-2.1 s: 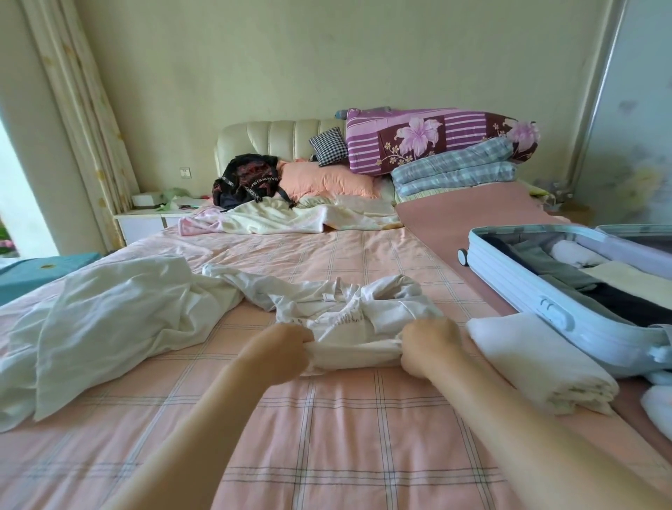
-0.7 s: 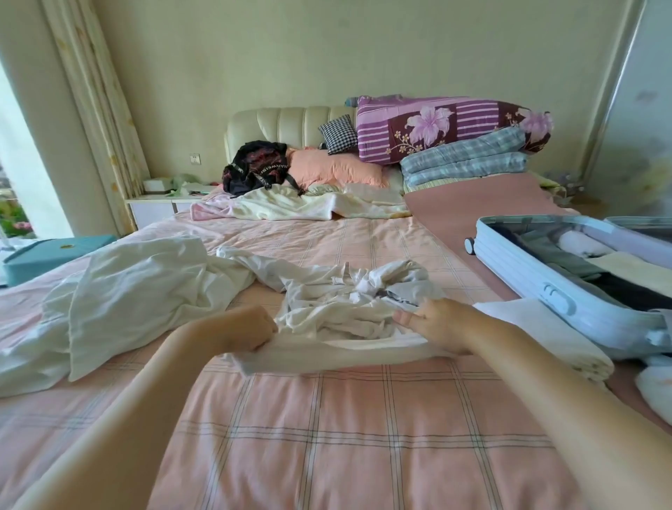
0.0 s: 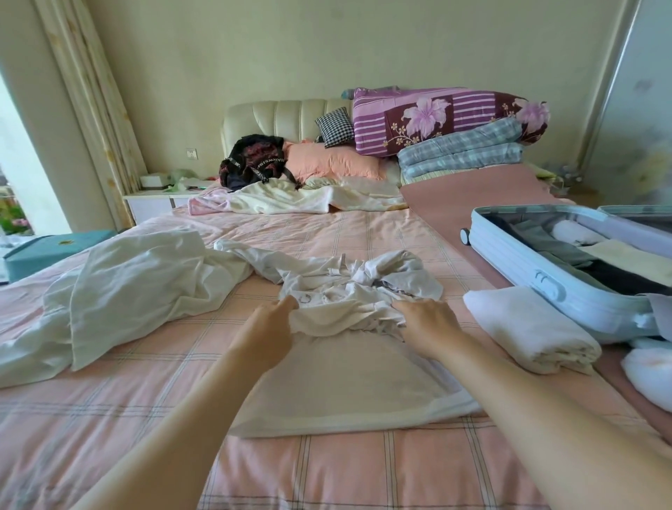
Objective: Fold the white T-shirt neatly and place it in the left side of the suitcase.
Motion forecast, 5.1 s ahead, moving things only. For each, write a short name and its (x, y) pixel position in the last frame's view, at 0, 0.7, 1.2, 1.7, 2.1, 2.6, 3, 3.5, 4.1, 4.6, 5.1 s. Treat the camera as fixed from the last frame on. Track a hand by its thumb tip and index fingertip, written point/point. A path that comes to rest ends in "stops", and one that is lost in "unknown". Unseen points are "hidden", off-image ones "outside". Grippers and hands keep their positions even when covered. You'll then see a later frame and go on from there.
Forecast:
white printed T-shirt: (349, 336) (358, 350) (350, 345) (349, 390) (354, 352) (380, 329) (365, 326) (355, 326) (358, 321) (349, 304) (369, 305)
left hand: (284, 323)/(297, 307) (313, 440)/(317, 402) (260, 413)/(274, 410) (323, 375)/(323, 384) (358, 287)/(364, 278) (384, 242)/(394, 221) (344, 262)/(347, 253) (345, 269)/(339, 269) (366, 249)/(379, 243) (430, 274)/(426, 249) (401, 228)/(413, 237)
right hand: (398, 318)/(394, 302) (473, 379)/(456, 341) (440, 393)/(423, 381) (394, 343)/(379, 353) (403, 298)/(392, 291) (462, 270)/(455, 269) (416, 260)/(406, 257) (401, 253)/(396, 253) (437, 242)/(428, 242) (477, 245)/(478, 241) (421, 232)/(426, 210)

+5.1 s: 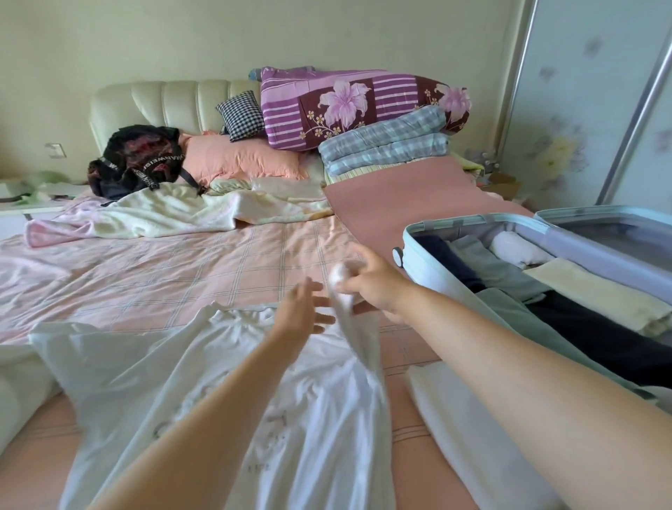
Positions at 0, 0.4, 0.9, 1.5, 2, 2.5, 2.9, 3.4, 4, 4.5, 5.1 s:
white printed T-shirt: (268, 415) (262, 432) (248, 438) (238, 460) (233, 466) (251, 438) (250, 444) (217, 445) (207, 436) (208, 434) (188, 444)
left hand: (310, 280)/(329, 290) (247, 347)/(247, 318) (224, 364)/(246, 343) (199, 374)/(203, 372) (163, 380)/(162, 404) (186, 328)/(187, 331) (239, 353)/(242, 329) (47, 363)/(54, 309) (65, 352)/(74, 314) outside (13, 277)/(28, 292)
right hand: (336, 288)/(344, 249) (325, 344)/(304, 337) (274, 384)/(264, 358) (294, 387)/(298, 386) (287, 364)/(298, 374) (323, 308)/(326, 311) (275, 338)/(271, 316) (146, 357)/(135, 343) (133, 311)/(116, 320) (88, 374)/(86, 314) (62, 316)/(79, 293)

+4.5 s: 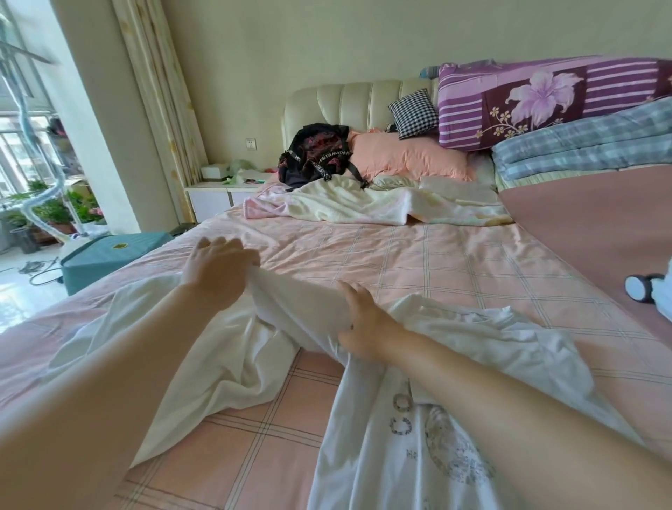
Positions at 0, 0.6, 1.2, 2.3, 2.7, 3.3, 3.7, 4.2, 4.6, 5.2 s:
white printed T-shirt: (441, 426) (438, 431) (470, 452) (471, 461) (461, 459) (454, 453) (464, 457) (484, 464) (485, 461) (480, 453)
left hand: (241, 264)/(259, 259) (312, 242)/(312, 255) (419, 371)/(409, 368) (430, 374)/(417, 349) (383, 352)/(359, 373) (361, 395)/(350, 406) (424, 375)/(418, 370) (427, 386)/(450, 391) (526, 393)/(482, 380) (478, 349)/(480, 346)
right hand: (343, 335)/(338, 281) (346, 281)/(347, 264) (493, 346)/(500, 365) (484, 339)/(497, 356) (429, 305)/(419, 306) (410, 269)/(408, 283) (447, 301)/(435, 303) (518, 403)/(512, 402) (516, 374)/(501, 368) (538, 331)/(541, 335)

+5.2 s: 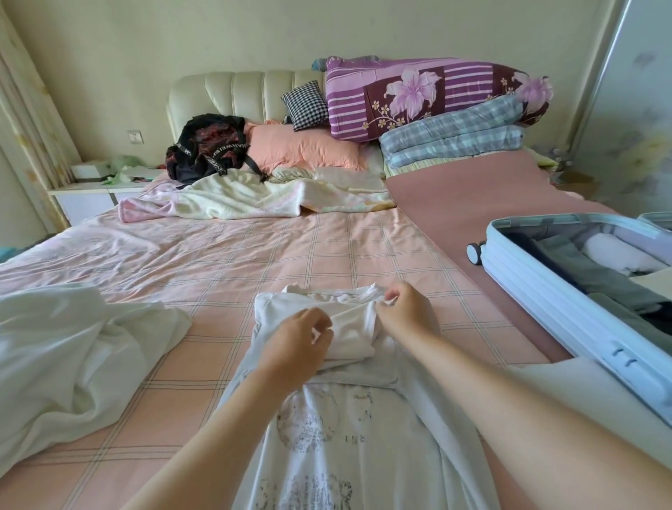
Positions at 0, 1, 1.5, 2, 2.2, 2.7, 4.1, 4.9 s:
white printed T-shirt: (336, 421) (345, 426) (338, 443) outside outside outside outside outside
left hand: (330, 327)/(332, 324) (332, 332)/(346, 332) (311, 385)/(304, 344) (212, 508)/(206, 447) outside outside outside outside
right hand: (385, 302)/(389, 305) (404, 352)/(388, 364) (358, 367)/(340, 354) (381, 497)/(371, 426) outside/(399, 495) outside outside outside

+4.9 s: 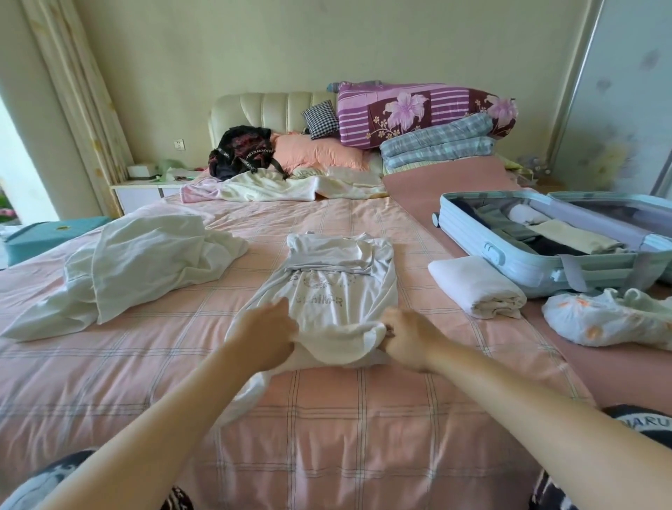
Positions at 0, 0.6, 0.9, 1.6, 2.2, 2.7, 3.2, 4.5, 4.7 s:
white printed T-shirt: (328, 305) (336, 262) (336, 262) (357, 323) (341, 324) (334, 319) (337, 314) (356, 308) (353, 316)
left hand: (287, 335)/(291, 334) (314, 297)/(331, 284) (287, 294)/(307, 273) (336, 336)/(350, 301) (274, 281)/(282, 258) (278, 260)/(279, 247) (305, 254)/(323, 237) (301, 241)/(300, 246) (299, 256)/(300, 254)
right hand: (372, 334)/(384, 344) (364, 303)/(353, 272) (382, 291)/(364, 293) (372, 291)/(360, 293) (363, 275)/(350, 260) (327, 252)/(335, 259) (329, 238)/(327, 242) (396, 235)/(394, 239) (393, 252)/(387, 254)

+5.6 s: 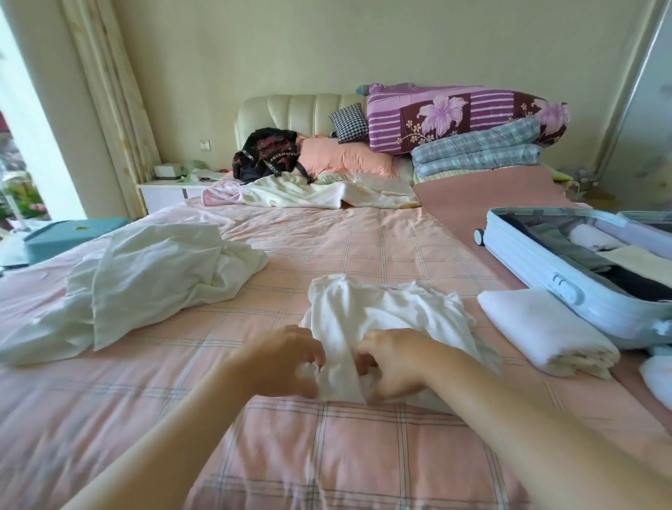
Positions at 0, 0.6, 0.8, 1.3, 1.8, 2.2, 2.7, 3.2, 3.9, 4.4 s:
white printed T-shirt: (383, 336) (372, 344) (372, 339) (398, 349) (399, 355) (394, 354) (393, 351) (398, 352) (393, 340) (382, 328)
left hand: (319, 391)/(320, 370) (340, 365)/(331, 352) (397, 404)/(396, 372) (434, 441)/(440, 441) (390, 318)/(386, 296) (336, 306)/(320, 293) (391, 328)/(379, 307) (402, 419)/(413, 352) (297, 361)/(315, 366) (298, 282)/(310, 273)
right hand: (367, 399)/(364, 373) (402, 352)/(412, 351) (437, 347)/(462, 335) (522, 391)/(538, 409) (470, 299)/(481, 297) (473, 292)/(465, 288) (435, 327)/(432, 310) (481, 421)/(460, 349) (483, 386)/(460, 368) (472, 297)/(468, 294)

